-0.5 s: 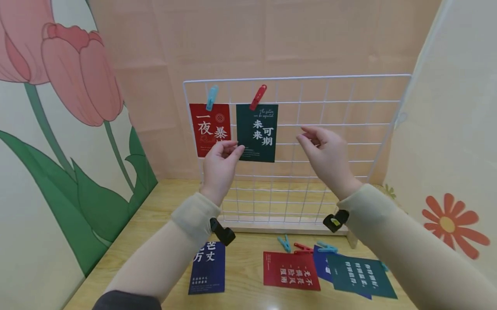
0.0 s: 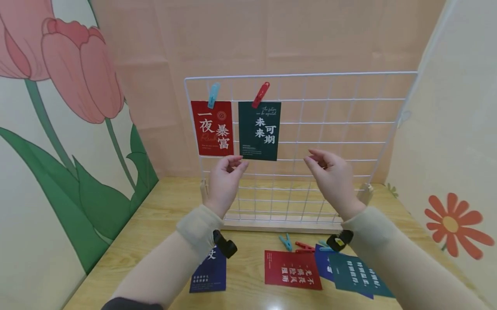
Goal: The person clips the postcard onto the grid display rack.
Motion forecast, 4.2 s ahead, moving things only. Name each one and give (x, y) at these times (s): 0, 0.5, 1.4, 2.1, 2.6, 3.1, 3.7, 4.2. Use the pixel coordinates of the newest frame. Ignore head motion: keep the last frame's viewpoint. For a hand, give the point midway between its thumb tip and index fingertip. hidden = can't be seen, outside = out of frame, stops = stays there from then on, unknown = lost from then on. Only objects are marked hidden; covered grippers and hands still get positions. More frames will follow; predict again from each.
red postcard with two columns of white text: (293, 270) (293, 270) (293, 270) (293, 270) (293, 268) (284, 270) (279, 280) (280, 280)
left hand: (254, 159) (257, 177) (261, 215) (275, 242) (285, 254) (275, 261) (276, 264) (297, 257)
right hand: (317, 155) (318, 181) (322, 226) (332, 245) (334, 248) (333, 248) (330, 248) (332, 243)

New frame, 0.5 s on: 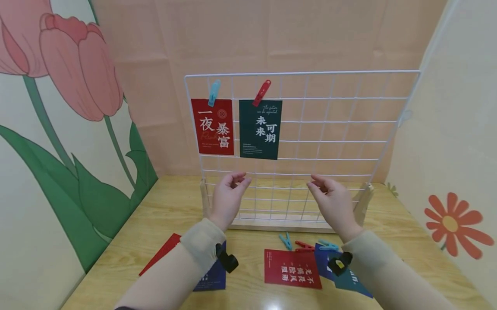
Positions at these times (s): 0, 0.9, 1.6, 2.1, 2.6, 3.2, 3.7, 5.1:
red postcard with two columns of white text: (293, 269) (293, 269) (293, 269) (293, 268) (284, 269) (279, 279) stops
left hand: (257, 176) (262, 214) (275, 241) (285, 253) (275, 261) (276, 263) (297, 256) (307, 266)
right hand: (319, 180) (323, 225) (332, 244) (334, 247) (332, 248) (330, 248) (332, 243) (336, 237)

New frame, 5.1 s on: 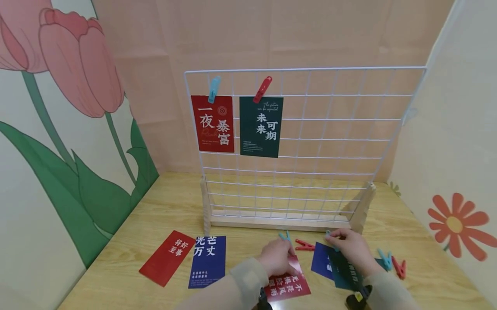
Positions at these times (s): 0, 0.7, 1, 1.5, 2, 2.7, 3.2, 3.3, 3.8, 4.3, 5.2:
red postcard with two columns of white text: (281, 278) (276, 278) (274, 274) (275, 267) (285, 248) (293, 215) (296, 203) (298, 200) (302, 185) (306, 170) (313, 142)
light blue clothespin: (331, 236) (328, 243) (328, 241) (328, 235) (331, 227) (343, 194) (345, 178) (345, 175) (347, 156) (352, 133) (336, 97)
left hand: (306, 266) (296, 254) (291, 243) (285, 232) (285, 217) (289, 190) (292, 178) (293, 176) (296, 161) (300, 147) (305, 117)
right hand: (336, 237) (337, 237) (339, 231) (340, 228) (344, 219) (356, 189) (357, 172) (357, 170) (361, 151) (367, 129) (350, 91)

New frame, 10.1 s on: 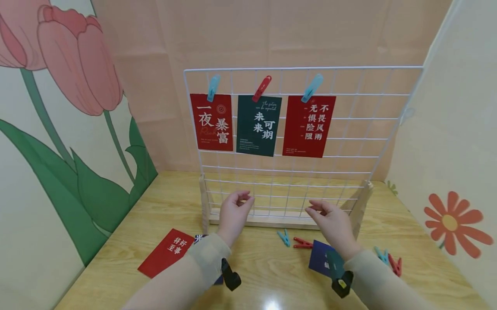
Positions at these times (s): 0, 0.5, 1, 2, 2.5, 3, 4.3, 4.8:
navy blue postcard: (201, 242) (201, 242) (201, 242) (201, 242) (209, 256) (213, 263) stops
left hand: (262, 195) (255, 217) (252, 230) (218, 236) (210, 239) (213, 249) stops
right hand: (317, 206) (312, 231) (308, 244) (306, 244) (304, 244) (303, 245) (304, 245) (305, 238)

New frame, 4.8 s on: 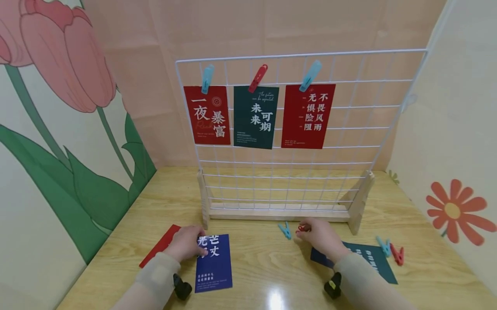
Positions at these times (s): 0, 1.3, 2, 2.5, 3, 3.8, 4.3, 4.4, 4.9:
navy blue postcard: (214, 263) (224, 264) (226, 264) (233, 260) (240, 255) (272, 228) (292, 215) (296, 213) (320, 188)
red clothespin: (303, 228) (311, 232) (314, 229) (319, 227) (327, 217) (344, 194) (355, 183) (358, 180) (379, 160)
left hand: (215, 245) (226, 233) (227, 233) (229, 232) (236, 228) (265, 204) (285, 190) (290, 187) (311, 162)
right hand: (306, 231) (319, 226) (323, 223) (326, 223) (337, 213) (355, 190) (367, 180) (371, 177) (394, 158)

